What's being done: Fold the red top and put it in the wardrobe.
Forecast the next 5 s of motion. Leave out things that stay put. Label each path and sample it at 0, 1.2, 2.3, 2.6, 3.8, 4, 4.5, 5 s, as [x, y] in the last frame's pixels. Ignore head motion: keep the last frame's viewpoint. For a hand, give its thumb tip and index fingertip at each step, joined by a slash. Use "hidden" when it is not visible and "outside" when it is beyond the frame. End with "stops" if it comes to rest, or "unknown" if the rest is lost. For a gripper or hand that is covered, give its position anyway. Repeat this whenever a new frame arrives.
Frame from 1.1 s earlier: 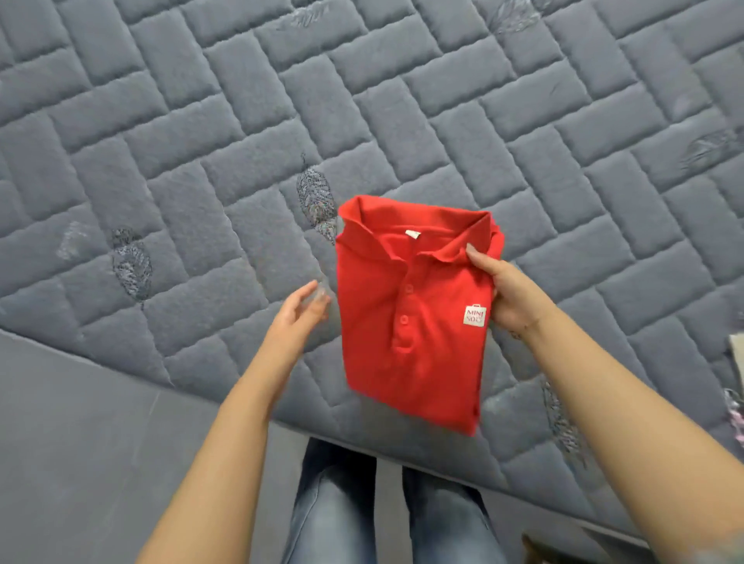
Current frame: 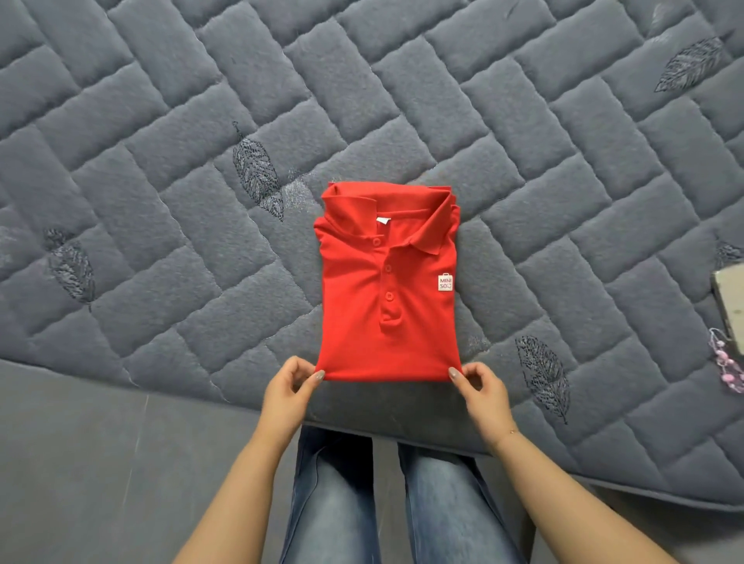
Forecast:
left hand: [322, 375]/[317, 381] [351, 232]/[352, 231] unknown
right hand: [449, 374]/[455, 383] [431, 233]/[430, 233] unknown

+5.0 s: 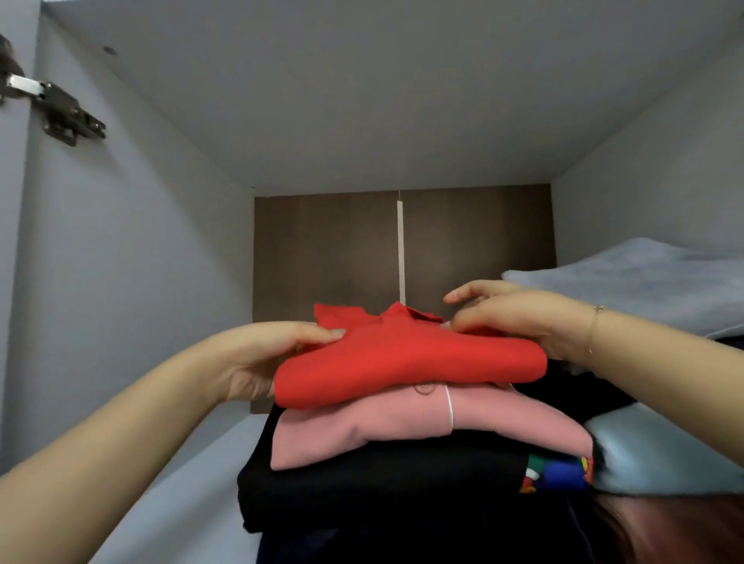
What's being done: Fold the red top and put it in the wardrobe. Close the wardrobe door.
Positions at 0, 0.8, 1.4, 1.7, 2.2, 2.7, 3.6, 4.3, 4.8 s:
red polo shirt: [401, 355] [406, 370] [406, 364] stops
white wardrobe door: [12, 233] [12, 233] [12, 233] [12, 233] [12, 233] [12, 233] [12, 233] outside outside
left hand: [348, 343]/[359, 349] [402, 383]/[414, 353] outside unknown
right hand: [439, 335]/[438, 310] [432, 395]/[429, 361] outside unknown

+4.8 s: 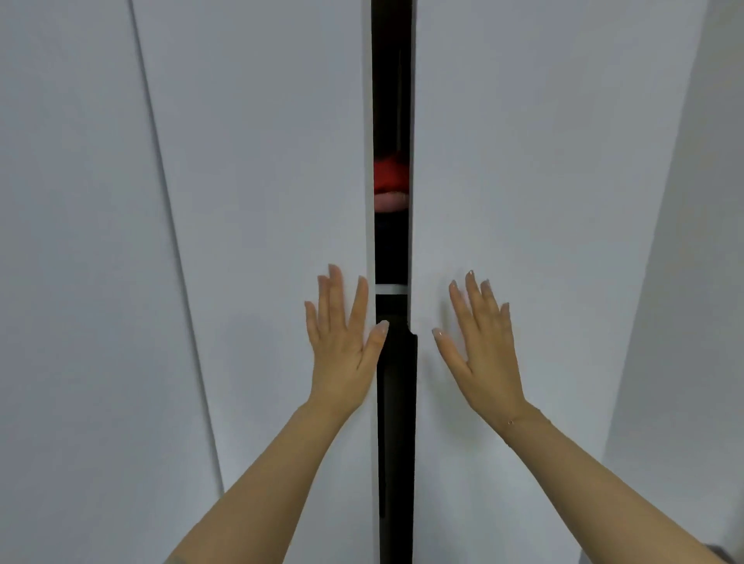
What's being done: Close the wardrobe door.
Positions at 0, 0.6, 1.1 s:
white wardrobe door: [535, 279] [523, 255] [530, 251]
white wardrobe door: [277, 279] [290, 254] [303, 241]
left hand: [377, 317]/[357, 271] [406, 284]/[392, 252] [408, 285]/[393, 252]
right hand: [440, 327]/[457, 280] [421, 308]/[434, 272] [424, 306]/[434, 271]

